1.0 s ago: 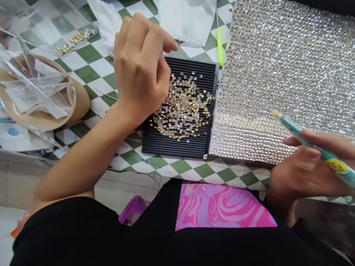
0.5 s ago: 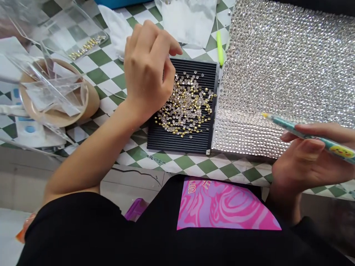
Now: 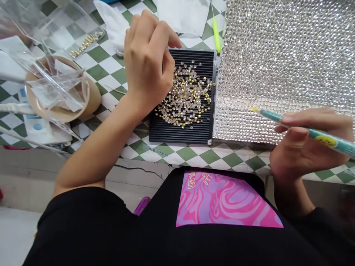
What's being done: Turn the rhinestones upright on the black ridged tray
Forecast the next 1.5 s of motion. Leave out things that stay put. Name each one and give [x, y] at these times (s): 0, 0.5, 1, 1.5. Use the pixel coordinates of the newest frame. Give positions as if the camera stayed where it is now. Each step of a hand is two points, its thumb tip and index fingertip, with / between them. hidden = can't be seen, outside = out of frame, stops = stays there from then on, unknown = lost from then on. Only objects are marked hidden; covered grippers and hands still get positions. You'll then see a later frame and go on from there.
teal wax picker pencil with yellow tip: [308, 132] [335, 129] [316, 125] [337, 86]
left hand: [157, 55]/[175, 50] [215, 162]/[226, 161] [240, 200]/[251, 190] unknown
right hand: [294, 130]/[285, 124] [321, 124]/[328, 101] [283, 120]/[302, 99] [302, 93]/[314, 70]

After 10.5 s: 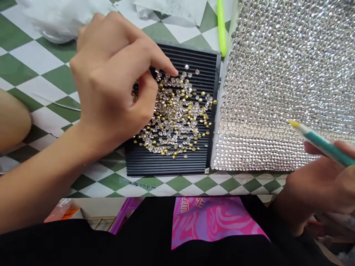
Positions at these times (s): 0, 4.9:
left hand: [137, 74]/[171, 72] [143, 68]/[172, 72]

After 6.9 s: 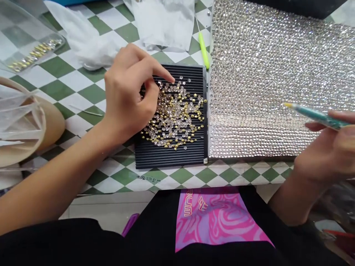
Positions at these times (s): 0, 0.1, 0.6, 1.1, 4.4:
teal wax picker pencil with yellow tip: [320, 129] [323, 129] [318, 137] [299, 104] [320, 121]

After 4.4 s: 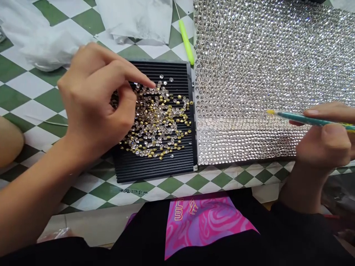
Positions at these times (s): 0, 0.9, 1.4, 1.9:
teal wax picker pencil with yellow tip: [316, 122] [326, 124] [333, 125] [299, 103]

